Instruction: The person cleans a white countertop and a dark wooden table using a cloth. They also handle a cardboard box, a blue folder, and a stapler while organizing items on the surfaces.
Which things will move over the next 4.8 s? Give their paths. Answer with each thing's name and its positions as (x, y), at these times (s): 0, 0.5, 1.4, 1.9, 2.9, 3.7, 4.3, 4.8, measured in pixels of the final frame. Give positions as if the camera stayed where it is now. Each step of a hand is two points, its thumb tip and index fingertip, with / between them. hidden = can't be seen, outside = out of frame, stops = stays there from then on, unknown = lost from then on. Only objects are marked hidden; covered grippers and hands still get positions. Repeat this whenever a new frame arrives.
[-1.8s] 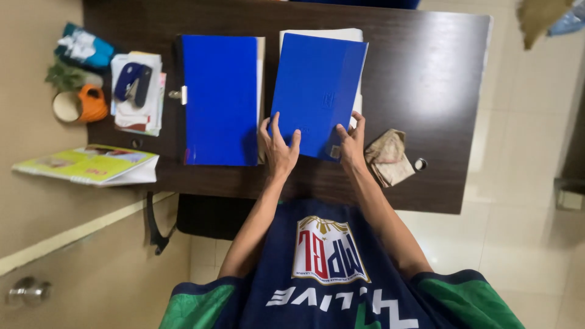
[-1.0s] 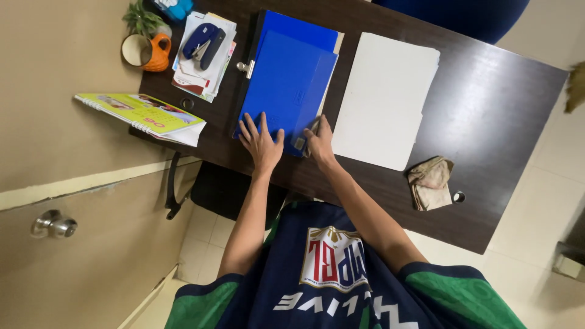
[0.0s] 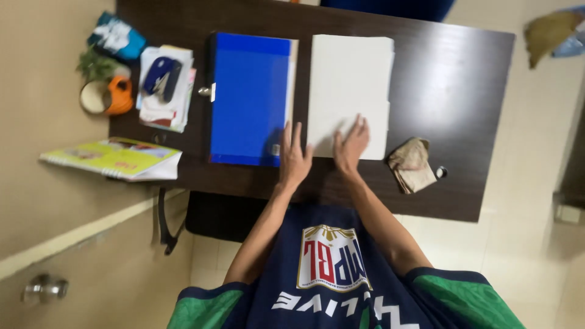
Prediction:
white folders: (350, 96) (348, 100) (307, 108) (258, 105) (251, 97) stops
left hand: (311, 144)/(298, 122) (328, 135)/(303, 118) (273, 144)/(266, 133) (230, 135)/(216, 126) (221, 124)/(202, 112) (219, 123)/(196, 116) (168, 99)/(151, 95) (171, 101)/(152, 95)
right hand: (336, 131)/(359, 113) (370, 139)/(390, 131) (332, 141)/(336, 133) (285, 133)/(292, 130) (271, 133)/(295, 118) (263, 126)/(285, 98) (172, 92)/(155, 61) (169, 90)/(143, 54)

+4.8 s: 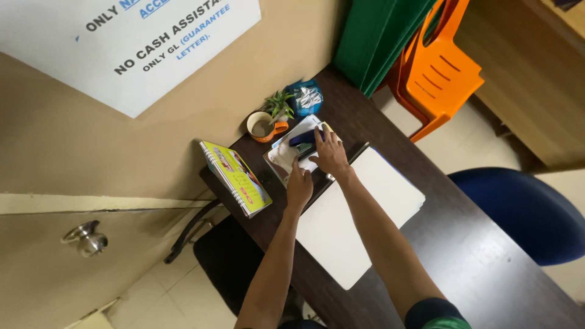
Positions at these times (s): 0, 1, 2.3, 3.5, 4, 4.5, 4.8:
blue stapler: (308, 143) (345, 188) outside outside outside outside outside
left hand: (307, 171)/(296, 154) (339, 205)/(326, 186) outside outside/(416, 315) outside outside outside
right hand: (310, 161)/(317, 127) (343, 204)/(357, 195) outside outside outside outside outside

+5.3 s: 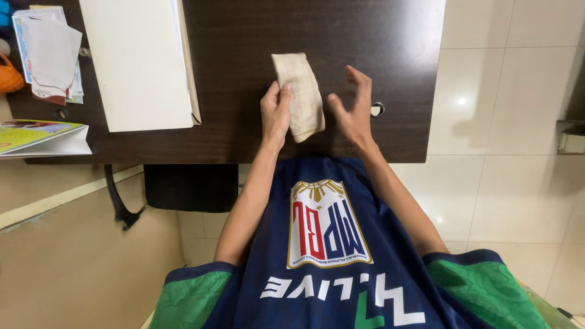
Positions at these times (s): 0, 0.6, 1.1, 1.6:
stained beige cloth: (300, 95) (312, 117) (285, 106) (303, 109)
left hand: (288, 85)/(296, 87) (276, 99)/(263, 82) (288, 124)/(255, 93) (288, 124)/(252, 93)
right hand: (335, 94)/(351, 68) (324, 113)/(319, 104) (284, 99)/(294, 80) (302, 108)/(297, 95)

